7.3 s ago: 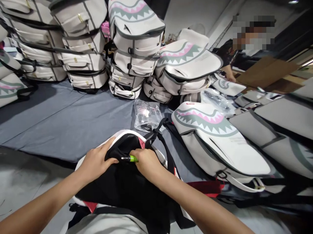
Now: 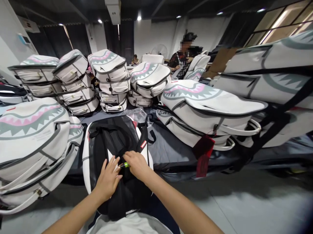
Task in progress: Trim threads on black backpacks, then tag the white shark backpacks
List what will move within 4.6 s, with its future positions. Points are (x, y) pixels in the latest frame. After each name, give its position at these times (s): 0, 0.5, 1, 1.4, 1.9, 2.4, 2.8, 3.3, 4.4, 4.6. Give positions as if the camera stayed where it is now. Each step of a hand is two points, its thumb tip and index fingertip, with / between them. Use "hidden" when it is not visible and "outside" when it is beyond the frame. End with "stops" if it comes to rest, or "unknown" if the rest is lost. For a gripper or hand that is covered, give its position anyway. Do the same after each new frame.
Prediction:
white shark backpack with black back: (117, 166) (115, 164) (113, 155) (120, 158) (117, 158) (115, 144) (112, 148) (113, 147) (121, 145) (120, 145)
green marker pen: (125, 165) (142, 153) (149, 150) (148, 156) (151, 150) (155, 146) (151, 137) (151, 148) (157, 145) (156, 146)
left hand: (115, 175)/(121, 164) (131, 145)/(132, 140) (132, 140)/(126, 138) (127, 141)/(124, 137) (136, 148)/(134, 144) (137, 147)/(136, 146) (134, 147)/(134, 144) (135, 148)/(135, 148) (142, 149)/(141, 150) (142, 149)/(141, 150)
right hand: (135, 160)/(128, 157) (139, 154)/(139, 152) (150, 154)/(148, 145) (149, 160)/(150, 156) (151, 152)/(151, 141) (145, 142)/(147, 142) (144, 138)/(144, 140) (143, 146)/(143, 148) (146, 145)/(146, 149) (146, 145)/(146, 149)

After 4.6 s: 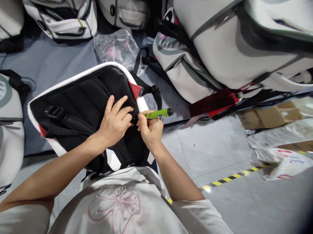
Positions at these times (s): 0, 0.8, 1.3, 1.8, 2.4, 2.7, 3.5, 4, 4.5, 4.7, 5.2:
white shark backpack with black back: (94, 119) (92, 121) (93, 119) (94, 111) (98, 109) (98, 111) (100, 110) (101, 105) (101, 106) (103, 108) (103, 103)
green marker pen: (156, 114) (156, 113) (158, 116) (157, 122) (159, 120) (159, 121) (158, 122) (156, 122) (163, 126) (161, 130) (161, 123)
right hand: (140, 115)/(138, 118) (141, 112)/(138, 118) (141, 115)/(140, 118) (143, 118)/(143, 116) (144, 117)/(144, 117) (143, 120)/(143, 118) (141, 121)/(141, 119) (141, 120)/(140, 118) (147, 124)/(147, 119) (145, 126)/(145, 119) (145, 119)/(144, 118)

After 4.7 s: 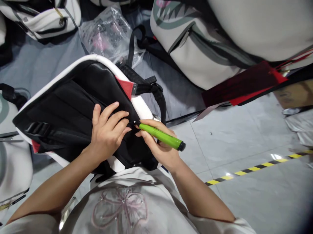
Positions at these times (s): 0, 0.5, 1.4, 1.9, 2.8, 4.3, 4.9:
white shark backpack with black back: (86, 116) (84, 111) (85, 115) (95, 121) hidden (140, 154) (139, 148)
green marker pen: (160, 135) (160, 126) (156, 124) (166, 136) hidden (151, 120) (144, 114)
left hand: (128, 126)/(129, 124) (128, 126)/(128, 127) (128, 126)/(128, 126) (124, 126)/(124, 119) unknown
right hand: (141, 131)/(140, 122) (138, 124)/(139, 120) (136, 124)/(136, 121) (146, 132)/(144, 124) unknown

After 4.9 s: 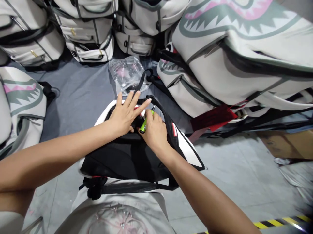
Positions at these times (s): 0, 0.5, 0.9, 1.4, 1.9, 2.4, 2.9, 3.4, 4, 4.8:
white shark backpack with black back: (137, 148) (137, 148) (132, 144) (132, 142) (131, 142) stops
green marker pen: (146, 123) (154, 130) (146, 131) (144, 133) stops
left hand: (132, 127)/(149, 99) (135, 123)/(147, 99) (134, 122)/(147, 99) (138, 122)/(146, 101) (137, 119)/(146, 101) (137, 120)/(146, 101) (137, 120)/(146, 102) (138, 121)/(146, 101) (136, 120)/(146, 101) (136, 120)/(147, 101)
right hand: (141, 127)/(145, 112) (148, 131)/(149, 126) (143, 134)/(139, 129) (140, 134)/(137, 130) (139, 133)/(137, 129) (138, 131)/(137, 130) (141, 133)/(137, 128) stops

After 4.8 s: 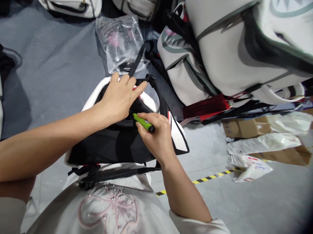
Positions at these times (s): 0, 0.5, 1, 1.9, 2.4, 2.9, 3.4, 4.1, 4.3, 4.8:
white shark backpack with black back: (125, 130) (126, 130) (126, 131) (133, 133) (139, 134) (141, 133) (133, 133) (131, 132) stops
green marker pen: (143, 122) (143, 122) (140, 121) (142, 123) (135, 123) (134, 122) (135, 123) (136, 123) (132, 122) (134, 121)
left hand: (132, 107)/(147, 83) (134, 107)/(148, 83) (135, 108)/(148, 82) (117, 108)/(135, 73) (111, 111)/(134, 75) (109, 105)/(133, 77) (110, 105)/(133, 77) (112, 105)/(133, 77) (113, 106)/(133, 77) (114, 106)/(133, 76)
right hand: (138, 122)/(135, 116) (139, 122)/(135, 117) (139, 123)/(134, 118) (136, 124)/(133, 118) (129, 123)/(127, 117) (126, 121)/(125, 116) (126, 123)/(123, 117) (128, 123)/(122, 117) (126, 123)/(121, 118) (126, 117)/(127, 118)

